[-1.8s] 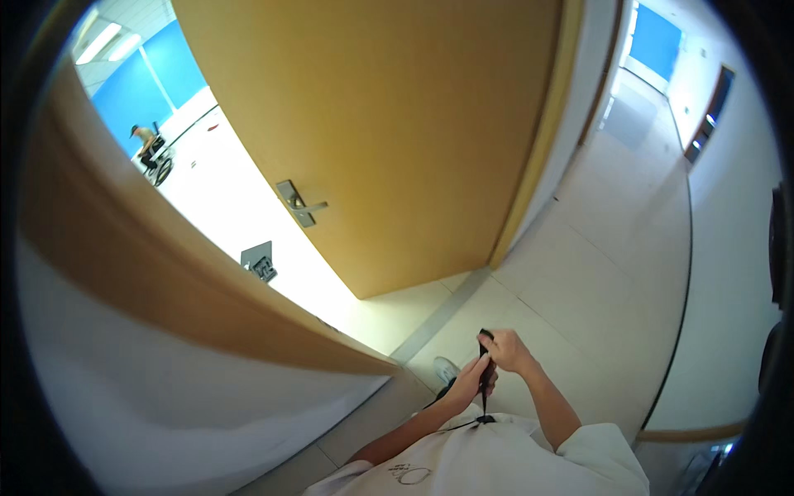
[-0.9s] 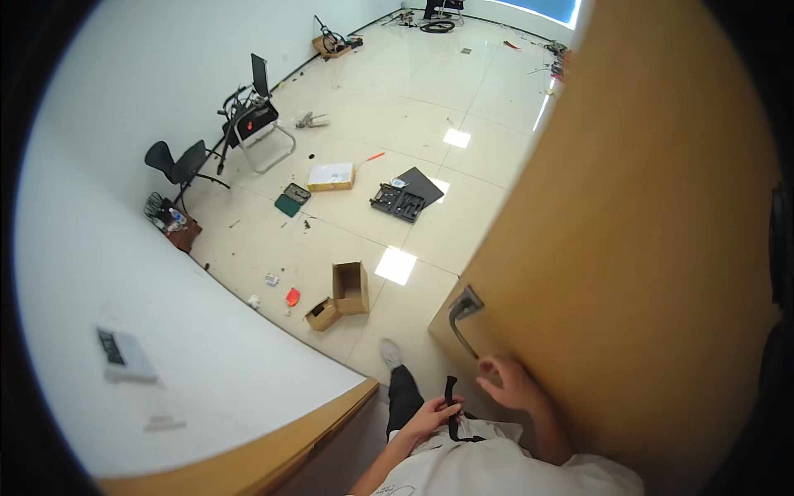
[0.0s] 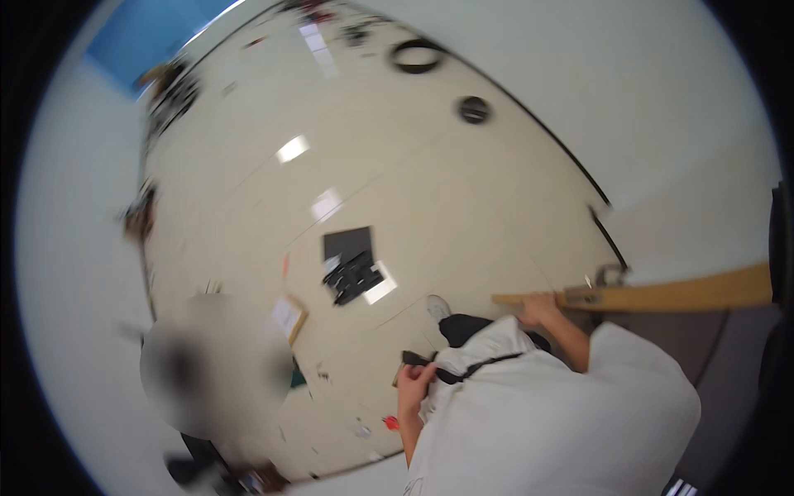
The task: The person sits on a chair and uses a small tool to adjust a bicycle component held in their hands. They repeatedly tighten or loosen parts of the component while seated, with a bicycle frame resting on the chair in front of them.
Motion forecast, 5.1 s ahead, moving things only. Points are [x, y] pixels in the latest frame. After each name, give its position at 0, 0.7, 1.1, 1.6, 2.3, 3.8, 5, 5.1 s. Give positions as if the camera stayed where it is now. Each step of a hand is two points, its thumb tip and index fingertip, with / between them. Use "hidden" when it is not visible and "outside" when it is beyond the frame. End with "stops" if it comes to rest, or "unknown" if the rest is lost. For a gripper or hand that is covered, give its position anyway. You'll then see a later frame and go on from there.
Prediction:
wooden door: [645, 296] [684, 327] [677, 366] [660, 392] [649, 326] stops
left hand: [434, 366]/[427, 372] [339, 297]/[343, 304] [322, 292]/[329, 300] [378, 323]/[385, 326] [417, 347]/[423, 351] [306, 456]/[311, 452] [217, 489]/[215, 483] [209, 485]/[208, 478]
right hand: [519, 320]/[528, 308] [547, 316]/[554, 319] [615, 331]/[627, 326] [608, 388]/[618, 374] [611, 329]/[620, 318] [365, 292]/[370, 289] [255, 431]/[261, 426] [266, 432]/[273, 429]

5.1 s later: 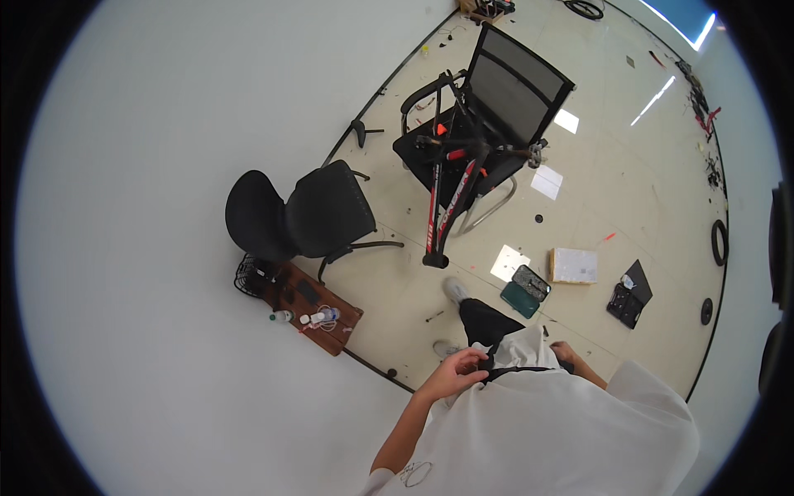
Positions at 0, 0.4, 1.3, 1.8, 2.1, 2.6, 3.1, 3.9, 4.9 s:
left hand: [484, 375]/[486, 360] [442, 286]/[444, 279] [373, 188]/[374, 186] [340, 189]/[339, 193] [342, 196]/[339, 196] [330, 200]/[333, 199] [330, 203]/[334, 200] [333, 195]/[342, 194] [344, 194]/[345, 193]
right hand: [546, 350]/[546, 351] [494, 268]/[491, 272] [367, 213]/[364, 215] [339, 190]/[339, 197] [338, 199]/[342, 202] [326, 203]/[330, 208] [330, 206]/[334, 206] [332, 194]/[335, 197] [342, 199]/[345, 201]

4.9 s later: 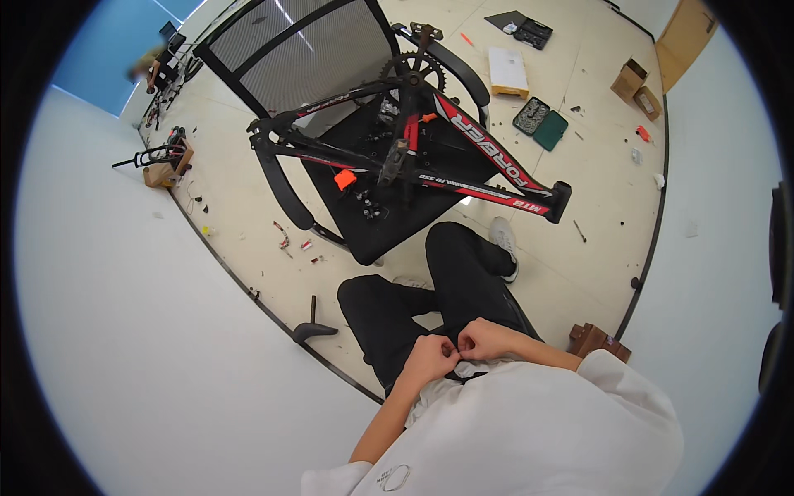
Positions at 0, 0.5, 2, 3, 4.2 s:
black bicycle brake caliper: [370, 206] [370, 206] [370, 206] [370, 206] [343, 307]
left hand: [455, 354]/[450, 351] [457, 358]/[448, 357] [457, 349]/[461, 336] [411, 286]/[403, 280] [345, 308]/[341, 295]
right hand: [464, 357]/[467, 352] [463, 358]/[465, 354] [458, 354]/[466, 342] [446, 340]/[452, 332] [383, 228]/[390, 227]

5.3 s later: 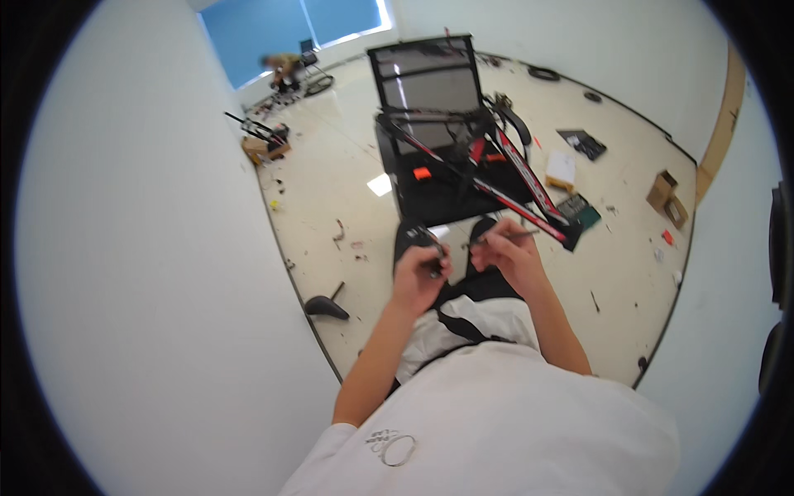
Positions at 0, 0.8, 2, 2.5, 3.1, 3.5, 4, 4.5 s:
black bicycle brake caliper: [427, 252] [450, 255] [426, 247] [442, 248] [430, 250] [448, 255] [447, 252] [438, 255]
hex key: [502, 239] [494, 245] [475, 250] [485, 248] [487, 248] [481, 252] [488, 244] [477, 249]
left hand: [431, 253]/[434, 240] [445, 252]/[459, 245] [435, 240]/[434, 234] [449, 245]/[455, 240] [447, 249]/[442, 242] [451, 259]/[460, 246] [453, 254]/[459, 246] [445, 250]/[450, 243]
right hand: [494, 236]/[493, 240] [495, 242]/[493, 249] [485, 245]/[478, 249] [491, 242]/[489, 248] [482, 247]/[477, 252] [493, 238]/[485, 249] [496, 236]/[488, 246] [489, 239]/[480, 248]

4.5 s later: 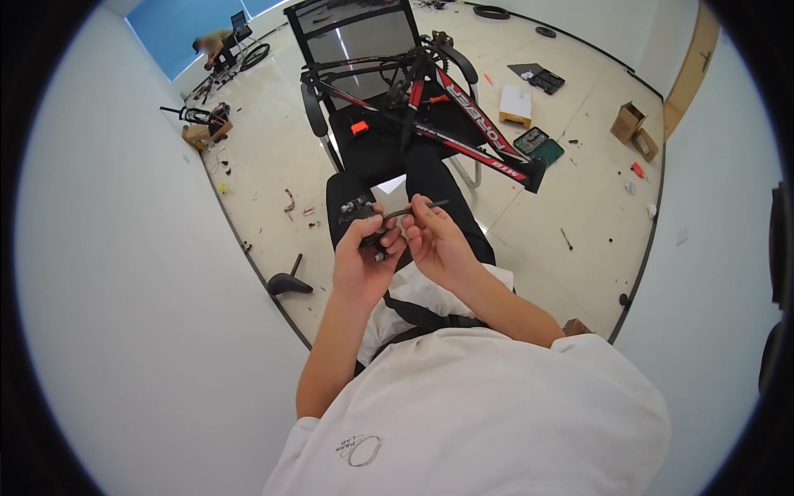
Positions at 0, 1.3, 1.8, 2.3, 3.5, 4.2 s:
black bicycle brake caliper: [365, 226] [368, 211] [327, 217] [330, 218] [361, 216] [362, 227]
hex key: [413, 210] hidden [351, 247] [343, 235] hidden [383, 200]
left hand: [373, 218]/[380, 208] [391, 226]/[389, 222] [342, 205]/[340, 204] [351, 215]/[347, 211] [386, 219]/[379, 220] [370, 221]/[383, 224]
right hand: [426, 195]/[416, 208] [365, 241]/[368, 230] [368, 300]/[353, 301] [398, 302]/[338, 272] [372, 199]/[345, 165] [383, 231]/[389, 187]

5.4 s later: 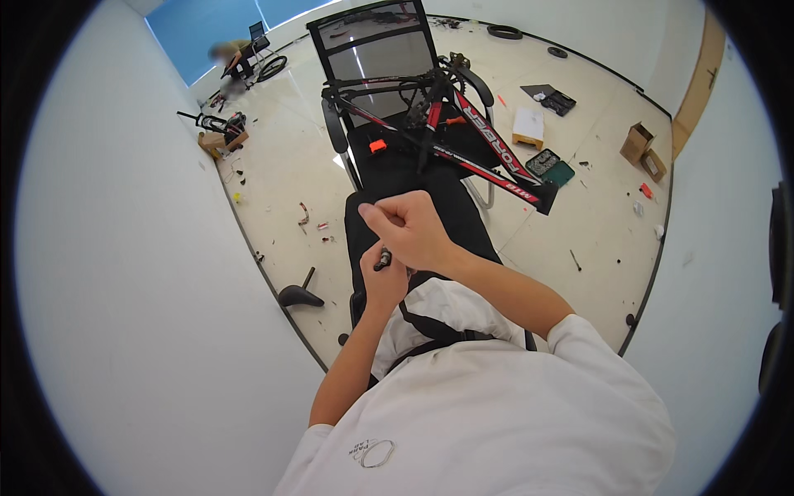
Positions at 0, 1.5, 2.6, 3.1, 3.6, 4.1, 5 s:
black bicycle brake caliper: [385, 258] [392, 271] [390, 259] [417, 276] [400, 262] [429, 274] hidden
hex key: hidden [448, 260] hidden [446, 237] [456, 242] [465, 246] hidden
left hand: [402, 241]/[407, 254] [403, 254]/[405, 268] [416, 263]/[417, 258] [424, 252]/[428, 258] [440, 270]/[442, 259] [444, 258]/[442, 268] [428, 251]/[428, 258]
right hand: [367, 213]/[394, 234] [457, 202]/[456, 222] [429, 315]/[405, 309] [454, 245]/[429, 233] [419, 348]/[427, 332] [462, 224]/[454, 221] [418, 294]/[414, 277]

